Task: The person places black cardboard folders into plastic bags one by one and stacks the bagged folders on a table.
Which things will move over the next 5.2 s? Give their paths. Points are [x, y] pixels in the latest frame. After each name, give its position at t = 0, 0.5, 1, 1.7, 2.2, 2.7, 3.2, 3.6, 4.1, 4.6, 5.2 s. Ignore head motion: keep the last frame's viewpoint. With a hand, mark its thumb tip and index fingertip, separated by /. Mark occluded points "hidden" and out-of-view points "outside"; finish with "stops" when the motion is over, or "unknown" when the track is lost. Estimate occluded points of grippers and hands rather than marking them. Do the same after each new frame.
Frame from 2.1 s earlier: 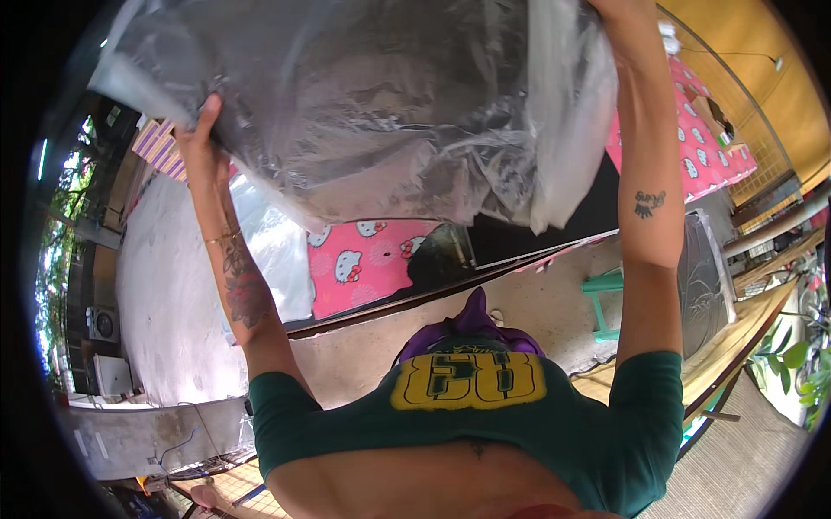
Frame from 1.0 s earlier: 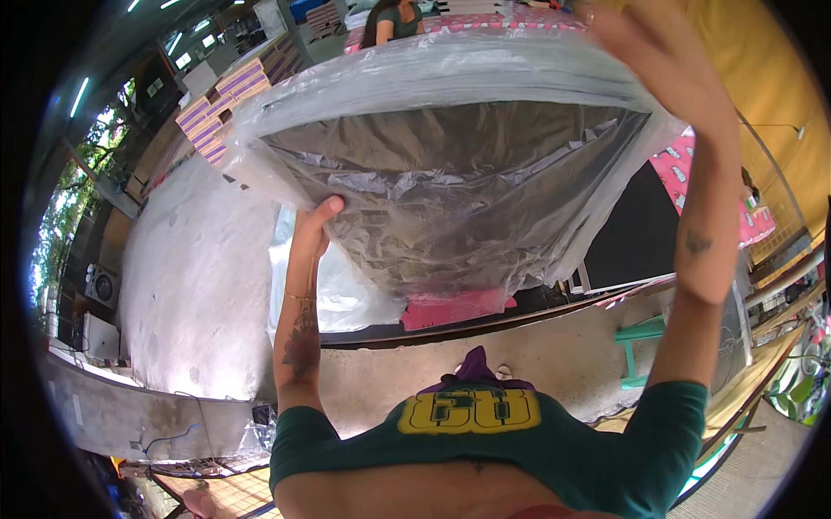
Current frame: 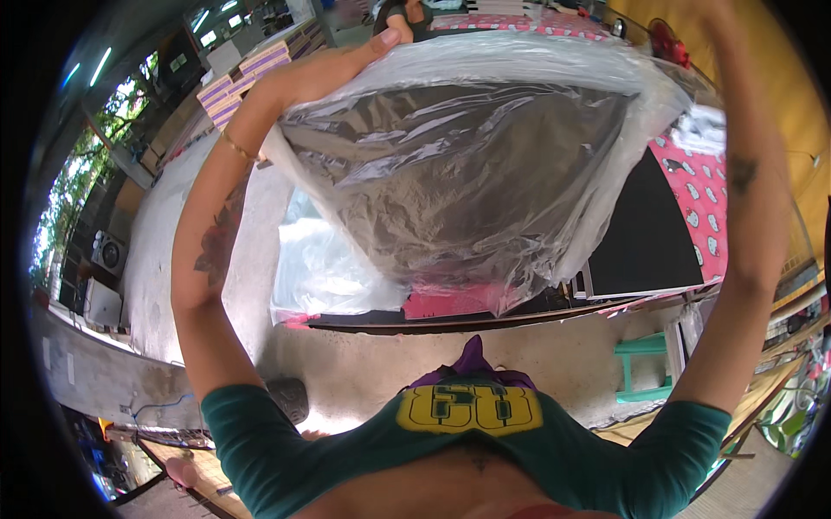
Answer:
plastic-wrapped bundle of black folders: [461, 169] [457, 168] [457, 168] [470, 160] [553, 168] [728, 316] [715, 343] [706, 351] [701, 350] [703, 348] [714, 348]
stack of black cardboard folders: [643, 234] [643, 234] [643, 234] [643, 234] [643, 234] [643, 234] [643, 234] [643, 234] [643, 234] [643, 234] [621, 218]
left hand: [397, 39]/[372, 57] [232, 24]/[269, 8] [295, 213]/[318, 169] [353, 223]/[356, 198] [435, 183]/[436, 177] [725, 260]/[718, 263] [718, 301]/[703, 301] [714, 310]/[701, 306] [709, 311]/[695, 305] [730, 295]/[724, 282] [571, 210]/[557, 193]
right hand: [586, 43]/[577, 11] [654, 18]/[630, 24] [630, 173]/[598, 154] [588, 218]/[588, 185] [639, 237]/[631, 243] [765, 384]/[753, 378] [740, 381]/[733, 386] [726, 383]/[716, 393] [725, 380]/[714, 388] [733, 382]/[724, 390] [680, 264]/[675, 268]

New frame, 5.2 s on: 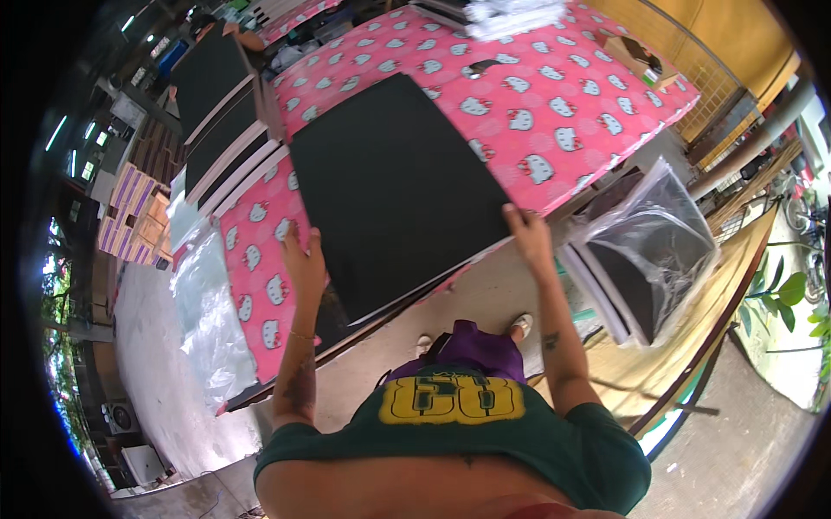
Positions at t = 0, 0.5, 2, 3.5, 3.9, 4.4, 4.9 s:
stack of black cardboard folders: [396, 192] [378, 212] [235, 260] [296, 309] [310, 296] [296, 302] [269, 306]
staggered stack of black cardboard folders: hidden [178, 368] [178, 368] [178, 368] [277, 261] [361, 200] [352, 198]
black and white cardboard folder: hidden hidden hidden [294, 307] [310, 293] [296, 300] [270, 304]
left hand: [313, 233]/[295, 223] [297, 243]/[313, 248] [184, 402]/[169, 397] [240, 349]/[255, 356] [255, 338]/[272, 351] [243, 339]/[228, 339] [373, 256]/[374, 256]
right hand: [510, 207]/[516, 207] [467, 289]/[476, 287] [287, 293]/[275, 274] [338, 301]/[358, 302] [428, 263]/[437, 266] [509, 219]/[510, 229] [532, 193]/[534, 203]

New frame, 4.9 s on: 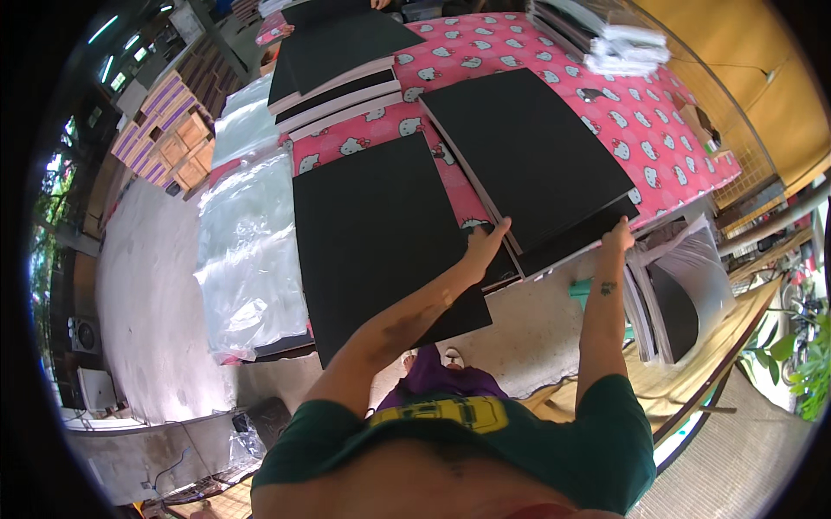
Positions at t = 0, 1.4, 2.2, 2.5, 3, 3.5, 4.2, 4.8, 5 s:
clear plastic bag: hidden [280, 270] [356, 300] [382, 307] [386, 327] [403, 346] [444, 381] [419, 336] [364, 328]
left hand: [508, 223]/[489, 226] [310, 288]/[305, 269] [351, 287]/[340, 279] [359, 304]/[355, 303] [349, 303]/[353, 304] [350, 356]/[353, 303] [320, 391]/[316, 368] [316, 386]/[344, 384] [233, 366]/[256, 332]
right hand: [624, 215]/[619, 225] [304, 312]/[300, 303] [399, 313]/[397, 309] [443, 294]/[431, 285] [415, 326]/[411, 305] [424, 362]/[408, 342] [553, 294]/[508, 294] [528, 289]/[501, 298] [533, 320]/[507, 317]

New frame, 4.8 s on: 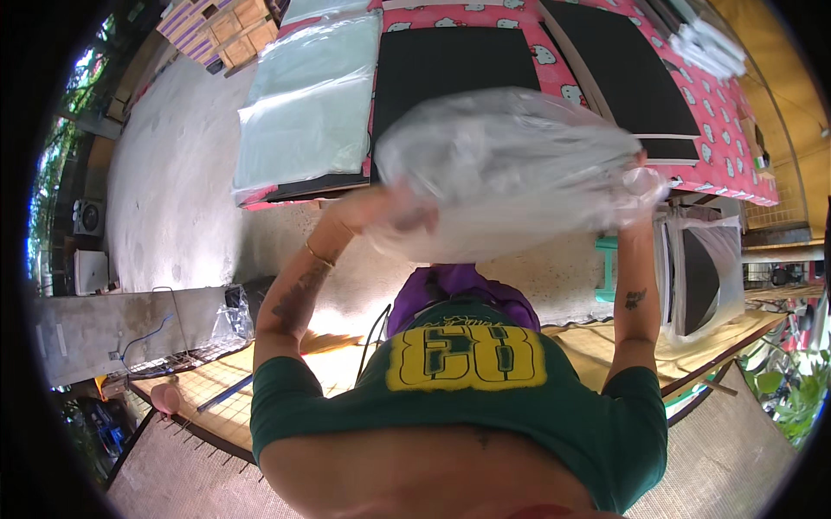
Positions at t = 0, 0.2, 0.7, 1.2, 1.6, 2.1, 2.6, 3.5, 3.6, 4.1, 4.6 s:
clear plastic bag: [506, 175] [451, 153] [500, 210] [463, 229] [463, 217] outside outside [627, 85] stops
black and white cardboard folder: [457, 93] [457, 93] [457, 93] [457, 93] [466, 107] outside outside [628, 84] stops
clear plastic bag: hidden hidden hidden hidden hidden hidden hidden hidden hidden [311, 104] [374, 119]
left hand: [393, 183]/[420, 197] [297, 137]/[341, 109] [370, 219]/[388, 189] [367, 219]/[365, 201] [366, 214]/[361, 189] [248, 3]/outside [343, 64]/[347, 61] [542, 88]/[544, 93] [510, 89]/[511, 89] [305, 146]/[306, 147] [400, 116]/[399, 115]
right hand: [616, 161]/[589, 164] [615, 193]/[588, 187] [635, 192]/[611, 163] [559, 227]/[564, 203] [563, 215]/[569, 187] outside [551, 58]/[544, 53] [662, 153]/[662, 152] [666, 156]/[667, 159] [662, 177]/[671, 182] [438, 126]/[430, 121]

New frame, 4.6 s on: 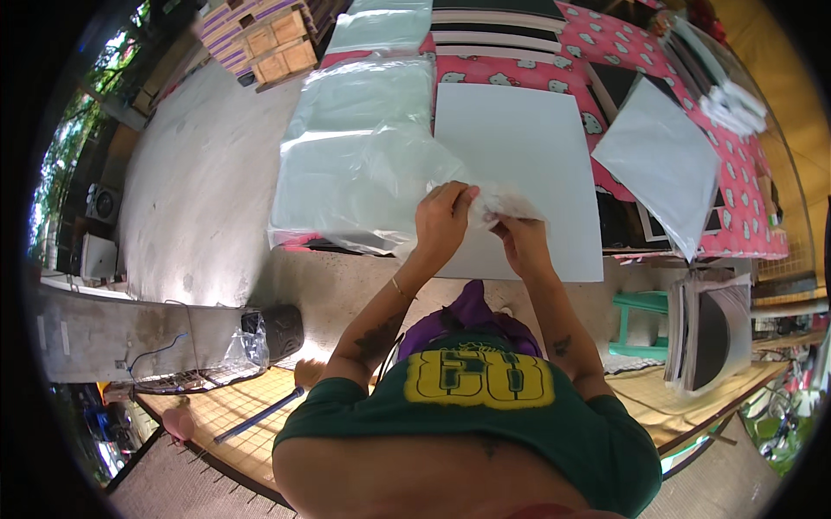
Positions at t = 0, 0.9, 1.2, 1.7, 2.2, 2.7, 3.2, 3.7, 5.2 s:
clear plastic bag: [441, 192] [663, 177] [661, 173] [672, 185] [641, 191] [580, 213] [601, 300] [581, 264] [537, 284]
left hand: [470, 194]/[468, 192] [374, 202]/[367, 193] [642, 324]/[645, 312] [575, 327]/[580, 319] [599, 165]/[593, 169] [504, 164]/[501, 168] [554, 258]/[576, 201] [481, 216]/[499, 216] [403, 232]/[416, 232]
right hand: [505, 208]/[496, 200] [738, 191]/[732, 176] [731, 171]/[729, 157] [737, 176]/[732, 165] [673, 221]/[658, 212] [629, 229]/[620, 213] [589, 296]/[579, 291] [633, 252]/[631, 228] [636, 291]/[622, 288]

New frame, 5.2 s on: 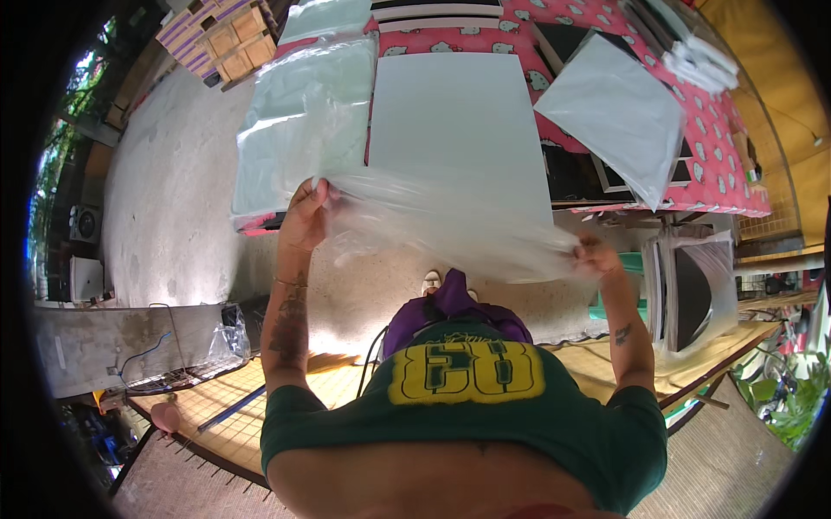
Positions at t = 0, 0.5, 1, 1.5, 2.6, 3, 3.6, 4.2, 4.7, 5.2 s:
clear plastic bag: [448, 227] [456, 251] [443, 155] [407, 23] [618, 113] [635, 109] [617, 107] stops
black and white cardboard folder: [457, 145] [454, 146] [448, 148] [417, 26] [613, 117] [632, 116] [617, 112] stops
clear plastic bag: hidden hidden hidden hidden [338, 104] [338, 104] [415, 126] [426, 165] [449, 150] [464, 22]
left hand: [324, 197]/[338, 195] [368, 248]/[361, 222] [205, 163]/[221, 129] [320, 122]/[330, 117] [527, 109]/[527, 107] [506, 115]/[500, 92] [426, 173]/[424, 147] [403, 127]/[385, 114] [437, 167]/[436, 162] [316, 75]/[309, 34]
right hand: [588, 238]/[573, 236] [546, 245]/[553, 218] [710, 197]/[686, 142] [528, 118]/[524, 113] [641, 192]/[638, 196] [645, 197]/[669, 193] [438, 179]/[431, 162] [478, 161]/[480, 158] [487, 153]/[491, 131] [593, 74]/[600, 58]

